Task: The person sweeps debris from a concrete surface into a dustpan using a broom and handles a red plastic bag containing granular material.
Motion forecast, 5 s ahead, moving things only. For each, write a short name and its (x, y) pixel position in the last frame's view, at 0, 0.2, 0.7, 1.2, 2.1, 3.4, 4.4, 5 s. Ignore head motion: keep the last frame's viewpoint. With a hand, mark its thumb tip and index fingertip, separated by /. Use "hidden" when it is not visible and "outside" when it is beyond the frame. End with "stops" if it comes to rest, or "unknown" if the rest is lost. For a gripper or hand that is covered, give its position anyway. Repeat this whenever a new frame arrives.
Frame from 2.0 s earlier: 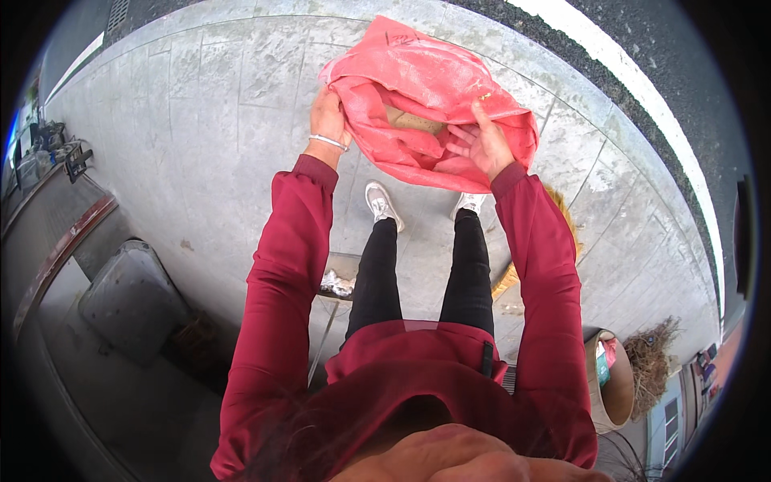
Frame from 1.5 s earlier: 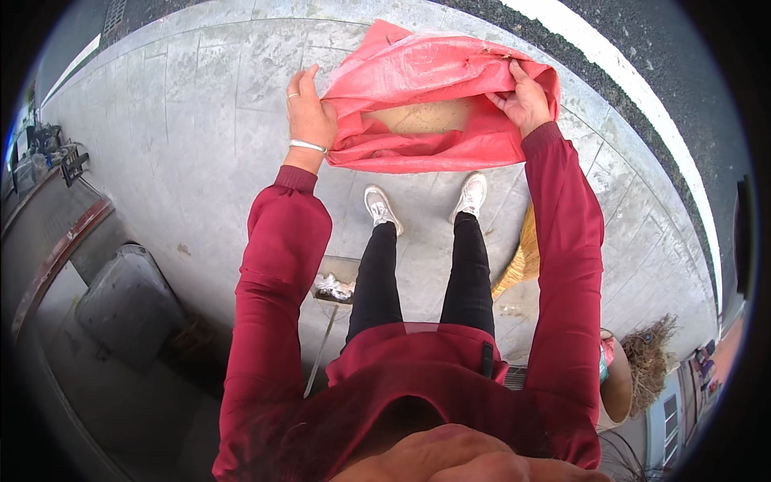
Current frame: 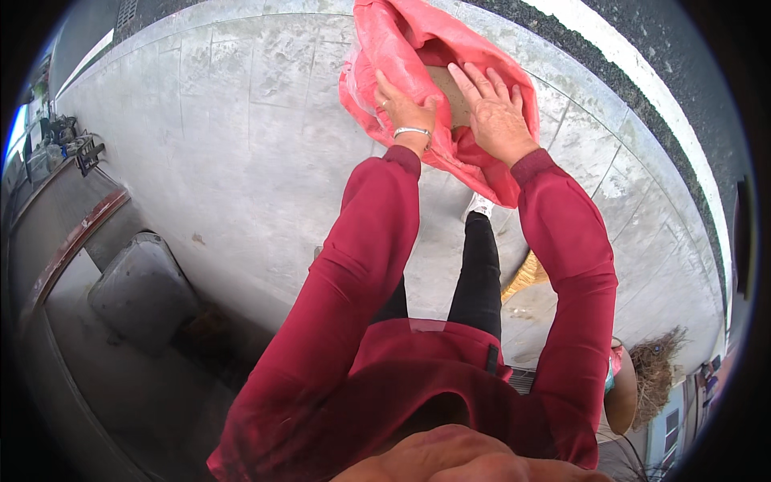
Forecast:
red plastic sack of grain: (434, 94) (450, 88) (448, 86) (448, 101) (438, 86) (425, 92) (437, 107) (442, 109)
left hand: (427, 99)/(382, 75) (363, 100)/(360, 82) (349, 92)/(353, 89) (339, 95)/(352, 91) (375, 101)/(368, 58) (318, 89)/(317, 66) (414, 202)/(427, 186) (395, 60)/(423, 37)
right hand: (485, 109)/(461, 68) (517, 82)/(515, 40) (465, 128)/(468, 94) (473, 182)/(465, 157) (444, 95)/(448, 52) (517, 87)/(520, 73) (533, 71)/(536, 72) (487, 193)/(481, 169)

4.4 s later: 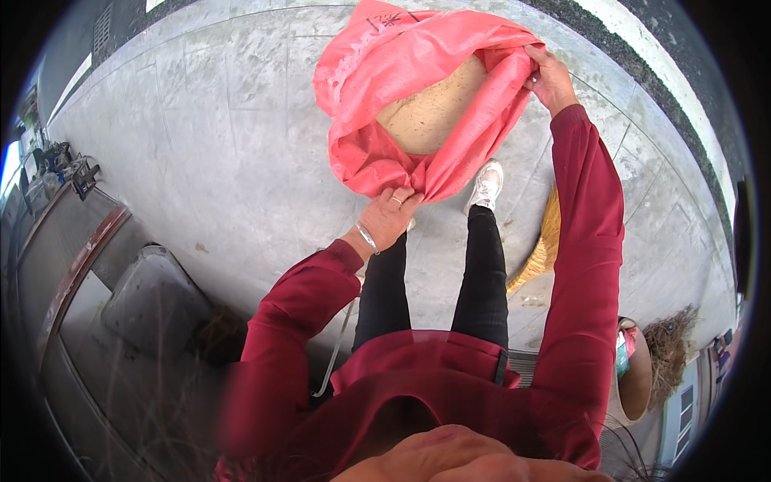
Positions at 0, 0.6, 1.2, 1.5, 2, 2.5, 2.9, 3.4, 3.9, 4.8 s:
red plastic sack of grain: (422, 99) (426, 100) (423, 85) (416, 87) (418, 91) (434, 101) (445, 101) (434, 108) (427, 108) (414, 123)
left hand: (404, 210)/(417, 192) (366, 50)/(395, 19) (500, 107)/(481, 87) (493, 84)/(473, 82) (509, 116)/(499, 112) (425, 81)/(444, 44) (374, 37)/(383, 19) (359, 22)/(329, 7) (361, 132)/(354, 124) (336, 177)/(336, 162)
right hand: (531, 48)/(534, 48) (487, 189)/(479, 163) (514, 126)/(507, 122) (514, 132)/(499, 125) (538, 115)/(546, 108) (536, 72)/(533, 73) (436, 162)/(439, 114) (450, 225)/(433, 208) (368, 207)/(368, 171) (394, 235)/(378, 202)

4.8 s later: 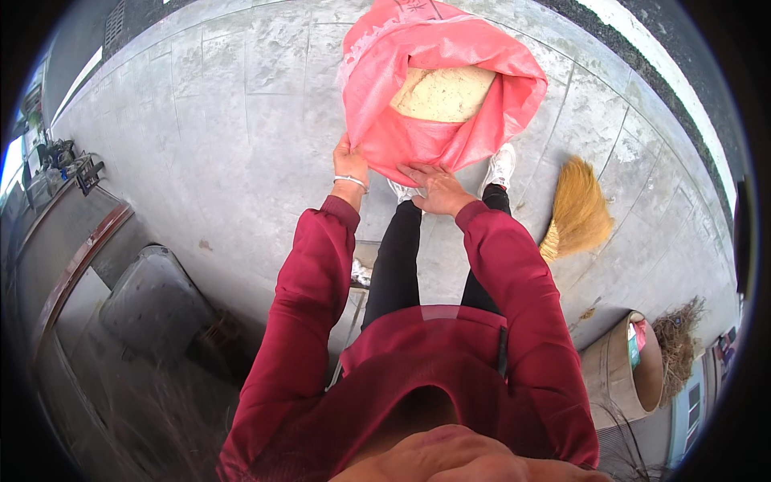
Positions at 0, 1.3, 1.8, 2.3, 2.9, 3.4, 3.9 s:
straw broom: (566, 227) (566, 227) (548, 233) (548, 227) (563, 280) (544, 249) (521, 266)
left hand: (363, 141)/(363, 127) (546, 272)/(547, 248) (407, 242)/(397, 224) (382, 270)/(376, 257) (374, 296)/(366, 284) (357, 325)/(352, 315) (394, 374)/(391, 366)
right hand: (419, 200)/(404, 166) (555, 251)/(547, 233) (522, 270)/(539, 272) (515, 267)/(522, 267) (527, 347)/(533, 345) (517, 359)/(525, 354) (523, 355)/(529, 349)

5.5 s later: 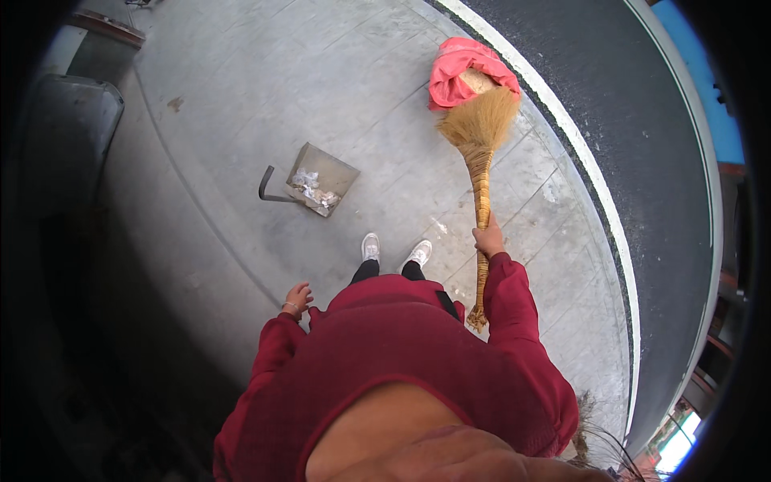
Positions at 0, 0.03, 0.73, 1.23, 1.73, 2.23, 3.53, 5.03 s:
straw broom: (478, 157) (486, 149) (499, 141) (479, 158) (474, 150) (475, 197) (449, 195) (405, 111)
left hand: (309, 288)/(310, 284) (309, 290)/(310, 285) (316, 283)/(317, 278) (320, 278)/(321, 272) (313, 279)/(315, 273) (317, 279)/(318, 274) (335, 274)/(334, 269) (276, 214)/(256, 201)
right hand: (479, 227)/(494, 209) (482, 228)/(498, 209) (496, 220)/(514, 202) (471, 226)/(480, 212) (470, 209)/(479, 197) (472, 276)/(476, 273) (453, 260)/(453, 255) (414, 153)/(410, 158)

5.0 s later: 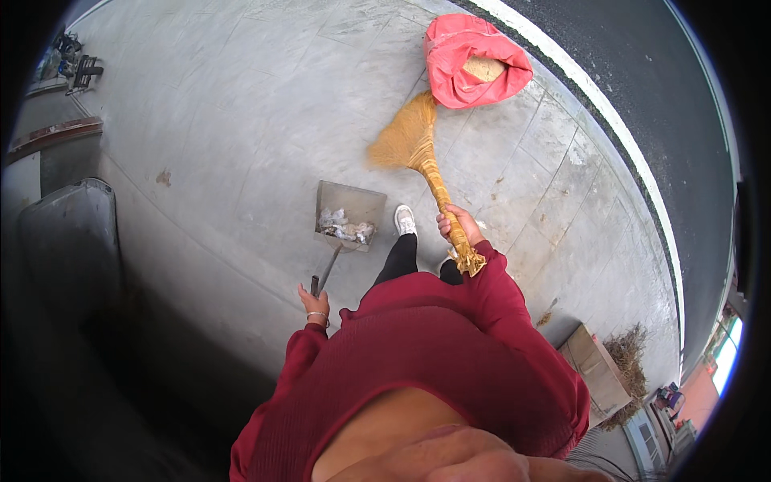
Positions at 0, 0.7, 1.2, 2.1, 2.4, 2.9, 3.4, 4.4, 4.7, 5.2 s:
straw broom: (422, 154) (481, 185) (478, 169) (533, 235) (558, 230) (553, 254) (571, 303) (554, 275) (616, 252) (618, 231)
long-handled metal dustpan: (348, 216) (353, 217) (355, 212) (356, 210) (358, 207) (378, 196) (412, 185) (433, 200) (440, 195) (443, 199)
left hand: (324, 291)/(299, 284) (322, 275)/(320, 286) (280, 276)/(281, 292) (275, 269)/(275, 278) (269, 259)/(270, 268) (291, 240)/(290, 250) (366, 219)/(358, 230) (408, 277)/(389, 270) (428, 287)/(410, 281) (462, 284)/(448, 281)
right hand: (447, 206)/(443, 209) (494, 239)/(492, 236) (480, 208)/(480, 209) (537, 284)/(537, 278) (548, 275)/(551, 265) (541, 304)/(545, 291) (521, 359)/(527, 352) (506, 335)/(518, 310) (566, 324)/(577, 303) (597, 330)/(607, 297)

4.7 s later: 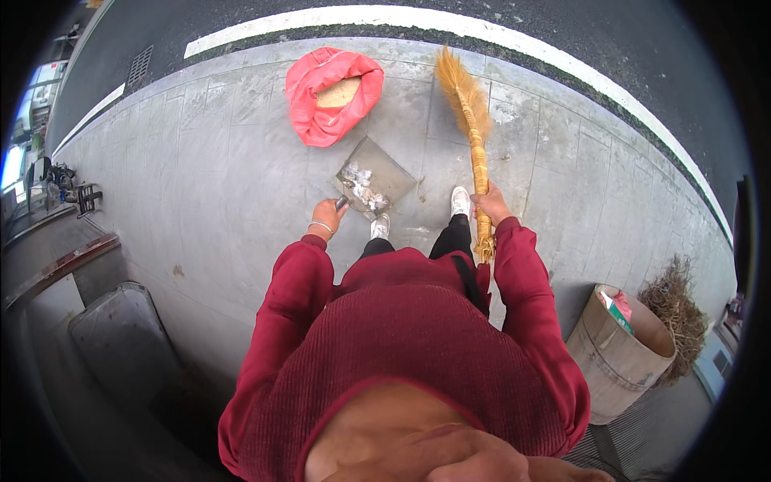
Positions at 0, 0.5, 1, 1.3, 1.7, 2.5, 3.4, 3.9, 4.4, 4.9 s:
straw broom: (473, 127) (473, 116) (406, 41) (419, 61) (439, 57) (486, 104) (451, 174) (443, 178) (409, 207) (411, 175)
long-handled metal dustpan: (375, 177) (387, 170) (379, 153) (376, 154) (375, 162) (373, 176) (368, 189) (364, 191) (350, 205) (350, 224)
left hand: (348, 206)/(339, 209) (371, 199)/(363, 201) (379, 187)/(372, 189) (376, 192)/(369, 195) (379, 183)/(370, 187) (381, 174)/(371, 176) (376, 182)/(366, 182) (351, 197)/(343, 195) (351, 215)/(344, 215) (343, 237)/(337, 238)
right hand: (472, 197)/(479, 182) (514, 193)/(512, 168) (435, 85)/(432, 67) (481, 106)/(468, 90) (515, 105)/(497, 81) (526, 183)/(527, 153) (475, 253)/(482, 224) (494, 262)/(496, 229) (473, 271)/(467, 240) (460, 238)/(455, 208)

